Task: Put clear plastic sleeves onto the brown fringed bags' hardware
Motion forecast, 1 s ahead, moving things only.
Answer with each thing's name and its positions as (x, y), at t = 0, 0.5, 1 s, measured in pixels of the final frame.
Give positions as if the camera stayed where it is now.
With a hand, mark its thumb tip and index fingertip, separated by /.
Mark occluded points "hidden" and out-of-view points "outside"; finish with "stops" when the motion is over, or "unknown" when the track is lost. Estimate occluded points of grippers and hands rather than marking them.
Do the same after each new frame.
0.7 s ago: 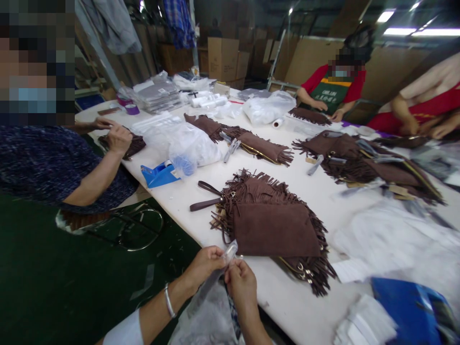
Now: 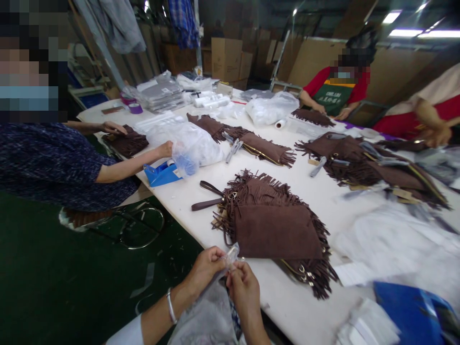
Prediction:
clear plastic sleeve: (223, 266) (226, 264) (221, 279)

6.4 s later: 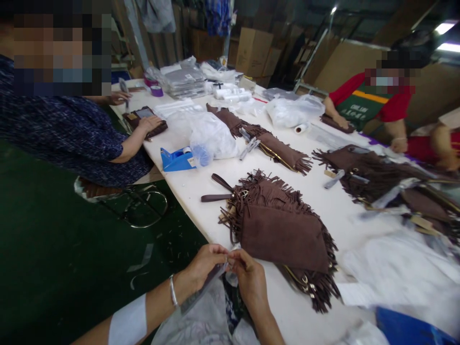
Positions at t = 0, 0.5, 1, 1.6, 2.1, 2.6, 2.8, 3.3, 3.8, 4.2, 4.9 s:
clear plastic sleeve: (221, 269) (223, 269) (222, 271) (224, 268) (227, 261) (232, 258) stops
left hand: (228, 261)/(230, 258) (230, 261)/(231, 259) (228, 264)/(231, 261) (229, 255)/(228, 263) (229, 252)/(229, 259) (230, 262)/(236, 263) (231, 263)/(237, 260) (227, 254)/(225, 263) (229, 250)/(229, 258) (233, 264)/(231, 257) (230, 257)/(229, 249)
right hand: (236, 260)/(229, 261) (237, 261)/(229, 261) (236, 260)/(229, 258) (237, 261)/(236, 252) (236, 260)/(232, 262) (237, 251)/(233, 268) (239, 253)/(233, 268) (239, 255)/(232, 267) (239, 254)/(231, 268) (239, 253)/(232, 269) (240, 263)/(234, 261)

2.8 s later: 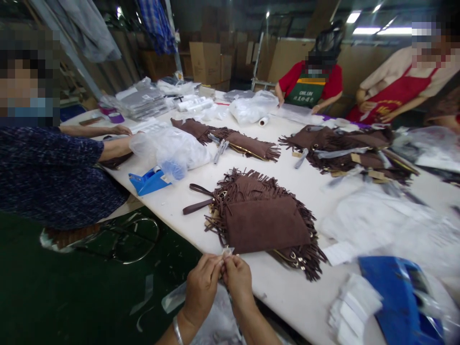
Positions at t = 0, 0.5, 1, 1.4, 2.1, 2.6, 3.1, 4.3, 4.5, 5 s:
clear plastic sleeve: (222, 257) (220, 262) (221, 261) (221, 261) (220, 259) (218, 255) (216, 254) (214, 276) stops
left hand: (219, 264)/(226, 260) (216, 257)/(216, 266) (216, 253)/(218, 260) (221, 264)/(219, 259) (219, 258)/(217, 251) (220, 257)/(216, 249) (219, 256)/(216, 250) (220, 263)/(218, 260) stops
right hand: (226, 252)/(224, 268) (227, 254)/(224, 268) (227, 253)/(223, 268) (226, 252)/(224, 269) (228, 262)/(224, 261) (220, 257)/(219, 252) (218, 249)/(219, 256) (224, 261)/(227, 270) stops

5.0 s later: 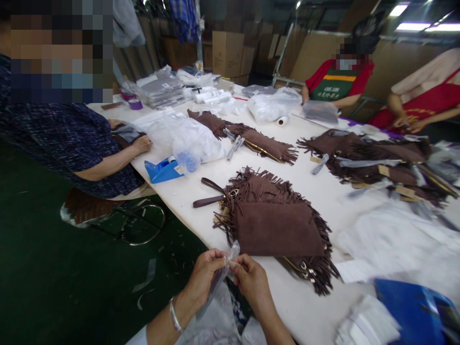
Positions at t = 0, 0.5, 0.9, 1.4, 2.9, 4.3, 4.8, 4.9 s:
clear plastic sleeve: (221, 273) (227, 265) (226, 267) (228, 264) (221, 272) (217, 290) stops
left hand: (227, 262)/(227, 259) (229, 270)/(230, 260) (229, 258)/(228, 261) (228, 258)/(229, 258) (224, 262)/(223, 265) (227, 269)/(226, 272) (231, 266)/(230, 280) (232, 266)/(230, 278)

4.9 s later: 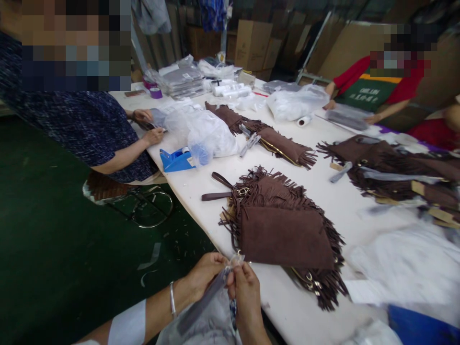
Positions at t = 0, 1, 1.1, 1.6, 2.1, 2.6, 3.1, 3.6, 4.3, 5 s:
clear plastic sleeve: (216, 287) (218, 284) (220, 280) (221, 284) (217, 292) (215, 292) (218, 292) (217, 285) (215, 272) (212, 273)
left hand: (235, 264)/(232, 275) (238, 267)/(232, 290) (236, 268)/(232, 285) (235, 266)/(233, 274) (234, 268)/(234, 276) (231, 267)/(233, 271) (234, 269)/(235, 274) (231, 260)/(233, 276) (224, 274)/(219, 280) (204, 289)/(200, 296)
right hand: (236, 260)/(233, 275) (237, 261)/(230, 271) (239, 264)/(230, 274) (237, 277)/(232, 269) (235, 278)/(231, 267) (237, 284)/(229, 271) (241, 293)/(231, 294) (254, 282)/(246, 272) (246, 269)/(239, 254) (245, 261)/(239, 253)

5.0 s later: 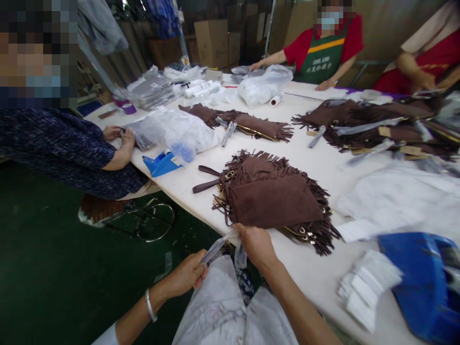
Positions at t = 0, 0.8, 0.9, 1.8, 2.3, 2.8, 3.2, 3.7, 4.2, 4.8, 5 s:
brown fringed bag: (276, 202) (276, 202) (276, 202) (278, 216) (357, 205) hidden hidden hidden hidden hidden hidden
clear plastic sleeve: (214, 250) (213, 250) (214, 250) (246, 264) (340, 250) hidden hidden hidden hidden hidden hidden
brown fringed bag: (259, 170) (259, 170) (259, 170) (259, 170) (259, 170) (259, 170) (270, 182) (271, 188) (273, 188) (270, 192) (271, 192)
left hand: (209, 265)/(208, 272) (205, 268)/(207, 266) (205, 268)/(207, 266) (236, 280)/(243, 275) unknown
right hand: (241, 231)/(236, 227) (241, 230)/(236, 228) (241, 230)/(237, 227) (281, 225)/(271, 227) outside/(437, 190) unknown

